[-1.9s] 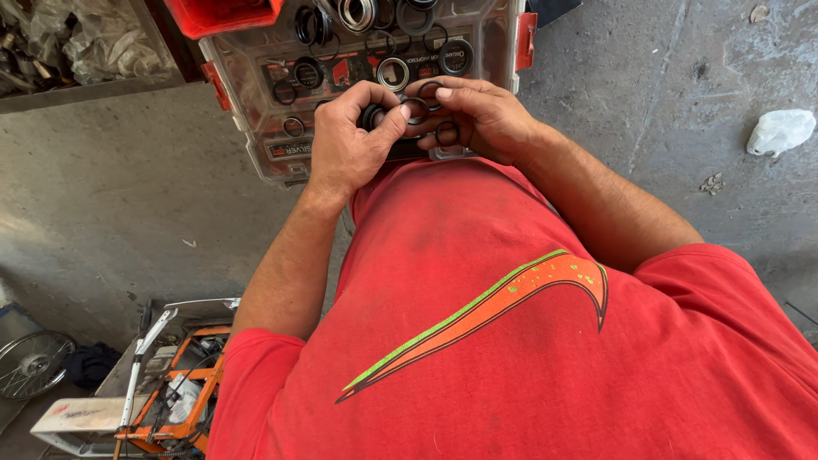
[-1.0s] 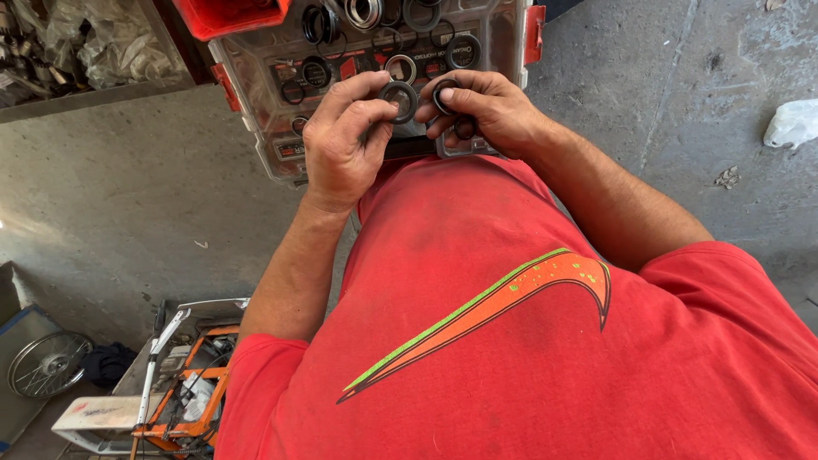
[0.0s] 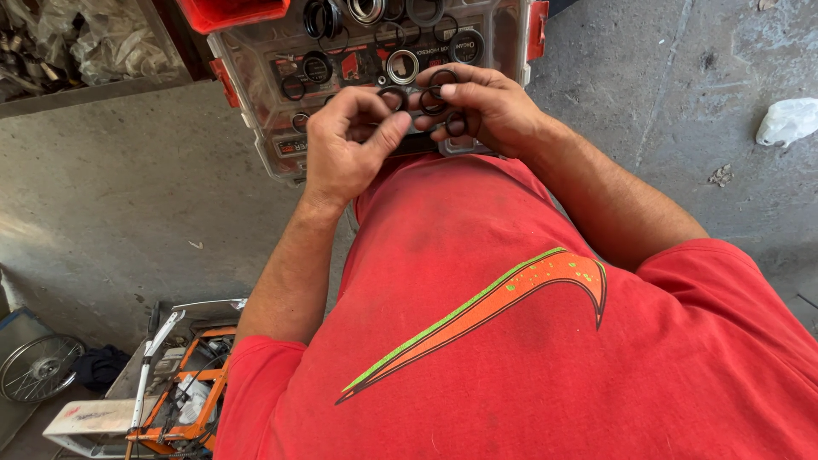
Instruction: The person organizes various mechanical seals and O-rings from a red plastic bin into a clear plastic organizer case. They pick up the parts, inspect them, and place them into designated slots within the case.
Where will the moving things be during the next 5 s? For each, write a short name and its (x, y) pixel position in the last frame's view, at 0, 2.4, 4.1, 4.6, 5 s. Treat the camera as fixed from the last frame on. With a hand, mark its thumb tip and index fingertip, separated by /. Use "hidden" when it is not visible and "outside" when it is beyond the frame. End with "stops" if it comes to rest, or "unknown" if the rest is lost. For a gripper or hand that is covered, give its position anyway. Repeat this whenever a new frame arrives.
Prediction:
wide black seal ring: (362, 129) (236, 148) (507, 20) (502, 7) outside
thin black O-ring: (391, 100) (333, 104) stops
bunch of thin black O-rings: (438, 97) hidden (429, 56) stops
left hand: (404, 118)/(388, 115) (239, 149)/(236, 135) (391, 19)/outside outside unknown
right hand: (442, 92)/(419, 80) (270, 63)/(285, 58) (472, 15)/(503, 16) (473, 22)/outside (511, 5)/outside

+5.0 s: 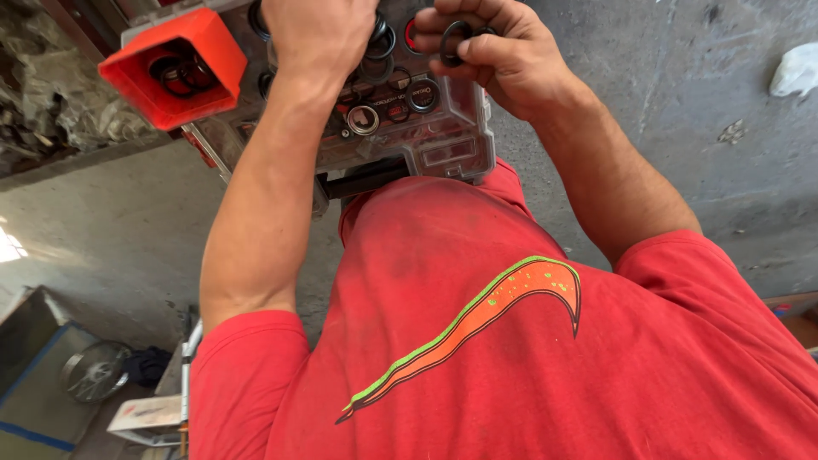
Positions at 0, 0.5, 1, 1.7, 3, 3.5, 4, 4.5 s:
wide black seal ring: (458, 43) (440, 50) (429, 70) (416, 98) (422, 68) (405, 100) (399, 107) (402, 119)
slim grey seal ring: hidden (331, 41) (413, 82) (411, 109) (414, 129) (366, 127) (395, 139) (398, 133)
right hand: (459, 61)/(440, 12) (451, 42)/(430, 8) (446, 74)/(412, 22) (429, 103)/(403, 46) (428, 81)/(420, 72) (415, 112)/(401, 90) (415, 108)/(399, 94) (414, 127)/(393, 109)

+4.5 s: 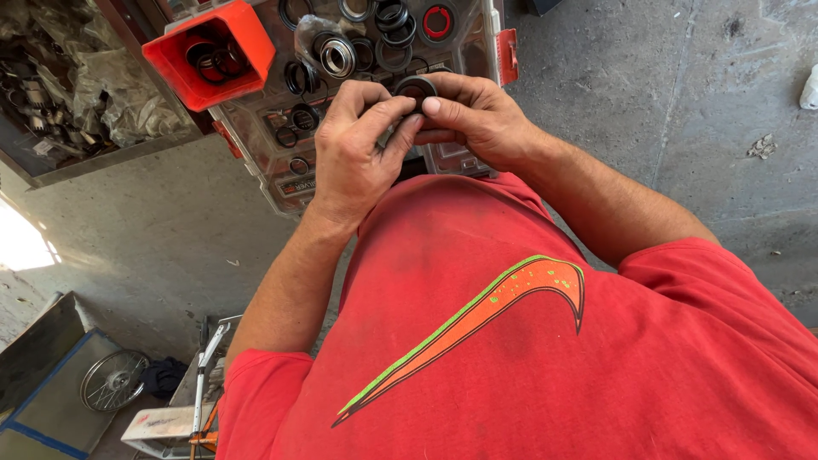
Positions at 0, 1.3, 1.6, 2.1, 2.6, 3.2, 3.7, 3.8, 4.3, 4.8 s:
wide black seal ring: (415, 96) (428, 90) (429, 96) (405, 95) (393, 119) (381, 135) (378, 138) stops
slim grey seal ring: (410, 106) (410, 108) (421, 120) (393, 127) (366, 134) (349, 143) (339, 152) (338, 153) (332, 156) (345, 157)
left hand: (416, 113)/(409, 97) (406, 122)/(401, 106) (424, 128)/(419, 112) (403, 123)/(410, 114) (370, 124)/(361, 116) (358, 131)/(345, 127) (352, 143)/(338, 134) (350, 144)/(336, 136) (344, 148)/(331, 138) (357, 151)/(346, 139)
right hand: (427, 105)/(407, 90) (440, 81)/(410, 71) (438, 83)/(411, 65) (433, 86)/(406, 81) (417, 104)/(396, 98) (405, 131)/(386, 117) (397, 140)/(379, 118) (397, 141)/(379, 120) (393, 141)/(373, 124) (383, 148)/(374, 126)

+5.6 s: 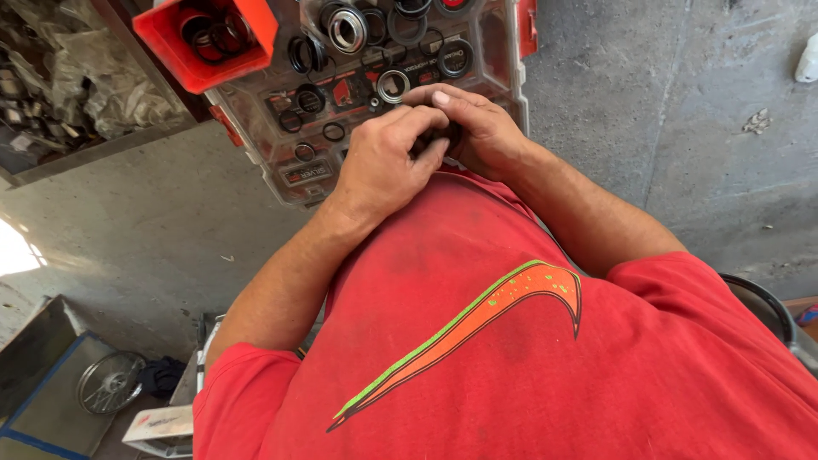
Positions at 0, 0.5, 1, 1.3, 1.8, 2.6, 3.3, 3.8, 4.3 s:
stack of black rings: (412, 3) (412, 3) (412, 3) (412, 3) (412, 3) (412, 3) (412, 3) (397, 1) outside
left hand: (443, 143)/(446, 126) (449, 136)/(455, 122) (324, 137)/(324, 126) (327, 84)/(296, 50) (350, 86)/(332, 41) (333, 115)/(328, 86) (324, 110)/(323, 95) (416, 9)/outside (398, 28)/outside
right hand: (436, 99)/(408, 100) (432, 84)/(402, 103) (405, 124)/(402, 129) (407, 105)/(406, 106) (373, 71)/(368, 54) (387, 45)/(380, 35) (458, 64)/(462, 53) (463, 43)/(446, 32) (462, 32)/(450, 18)

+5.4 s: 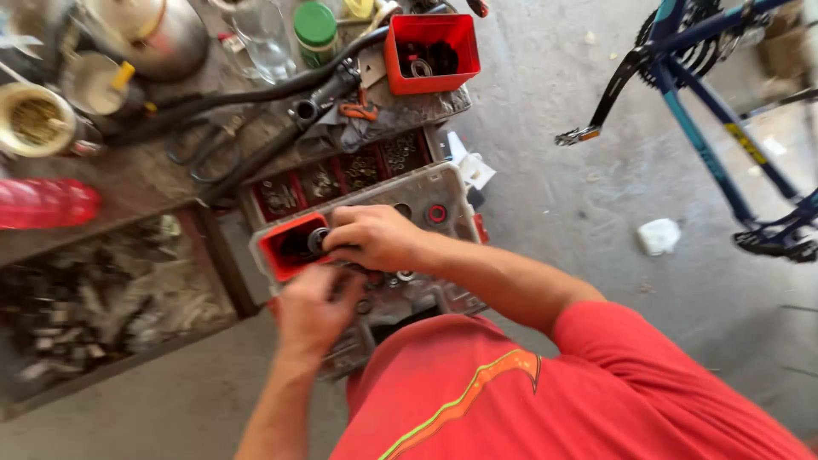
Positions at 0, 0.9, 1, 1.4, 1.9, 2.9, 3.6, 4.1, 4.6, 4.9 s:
wide black seal ring: hidden hidden hidden hidden hidden (447, 270) (461, 266) (460, 264) (459, 261) (472, 245)
grey metal bearing race: (418, 240) (418, 240) (418, 240) (428, 241) (439, 242) (416, 277) (440, 278) (429, 279) (442, 262) (450, 242)
shiny silver bearing stack: hidden (380, 247) (379, 246) (380, 247) (351, 252) (285, 262) stops
black seals in plastic wrap: (373, 239) (373, 239) (373, 239) (386, 236) (316, 243) (303, 242) stops
left hand: (358, 277)/(346, 270) (379, 247)/(381, 244) (376, 246)/(380, 242) (381, 242)/(380, 230) (308, 248)/(312, 242) (413, 272)/(407, 260) (444, 281)/(410, 273) (446, 266)/(418, 257) (443, 260)/(428, 244) (436, 256)/(433, 245)
right hand: (330, 255)/(329, 248) (440, 248)/(430, 219) (434, 256)/(424, 224) (427, 250)/(426, 234) (429, 242)/(431, 237) (438, 297)/(410, 257) (454, 288)/(428, 281) (434, 290)/(424, 281) (440, 287)/(426, 248) (442, 267)/(437, 225)

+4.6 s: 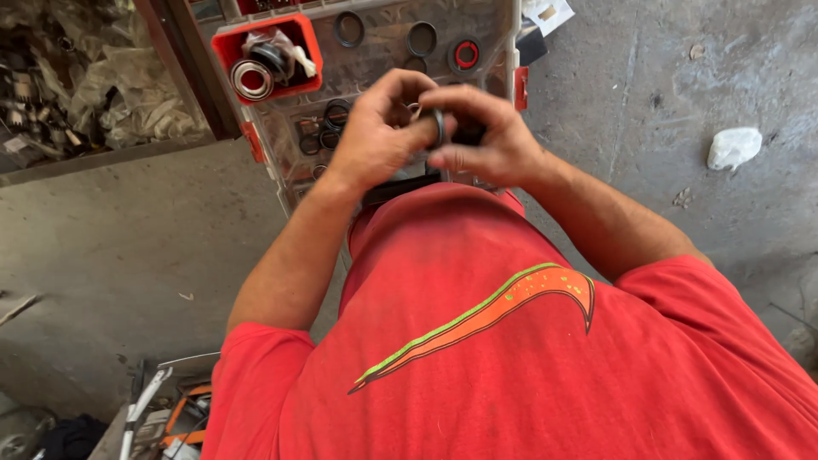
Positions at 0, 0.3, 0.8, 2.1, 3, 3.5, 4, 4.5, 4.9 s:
wide black seal ring: (468, 132) (495, 111) (510, 124) (565, 97) (534, 64) (530, 44) (546, 72) (554, 92) (550, 100)
grey metal bearing race: (438, 128) (453, 100) (472, 122) (495, 107) (523, 52) (523, 18) (534, 49) (543, 87) (544, 96)
left hand: (448, 124)/(433, 96) (438, 117)/(439, 99) (469, 127)/(457, 106) (475, 111)/(457, 86) (525, 68)/(536, 61) (520, 41)/(528, 40) (547, 65)/(549, 64) (556, 103)/(554, 80) (563, 109)/(564, 89)
right hand: (433, 161)/(426, 101) (445, 133)/(452, 69) (465, 154)/(458, 95) (531, 120)/(533, 81) (538, 51)/(514, 23) (531, 47)/(518, 14) (542, 80)/(516, 28) (549, 115)/(515, 62) (546, 122)/(511, 72)

